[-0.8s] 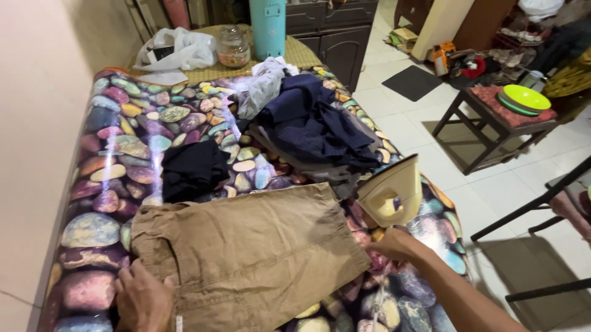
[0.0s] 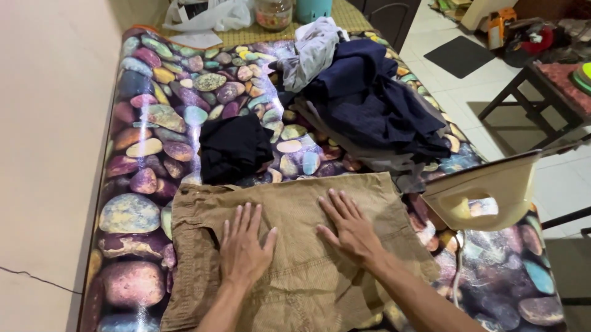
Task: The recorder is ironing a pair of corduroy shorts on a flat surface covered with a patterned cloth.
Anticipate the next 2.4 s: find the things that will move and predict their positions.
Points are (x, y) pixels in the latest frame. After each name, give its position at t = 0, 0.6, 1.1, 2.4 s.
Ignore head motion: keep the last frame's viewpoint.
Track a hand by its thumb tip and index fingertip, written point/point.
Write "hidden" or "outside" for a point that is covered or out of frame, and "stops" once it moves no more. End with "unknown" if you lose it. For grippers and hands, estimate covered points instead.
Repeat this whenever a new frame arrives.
tan corduroy shorts: (295, 254) (294, 247) (312, 265) (322, 267)
left hand: (273, 230)/(255, 204) (237, 209)/(231, 172) (235, 238)/(229, 217) (255, 305)/(249, 279)
right hand: (320, 227)/(324, 197) (344, 191)/(344, 153) (375, 219)/(370, 210) (412, 246)/(408, 236)

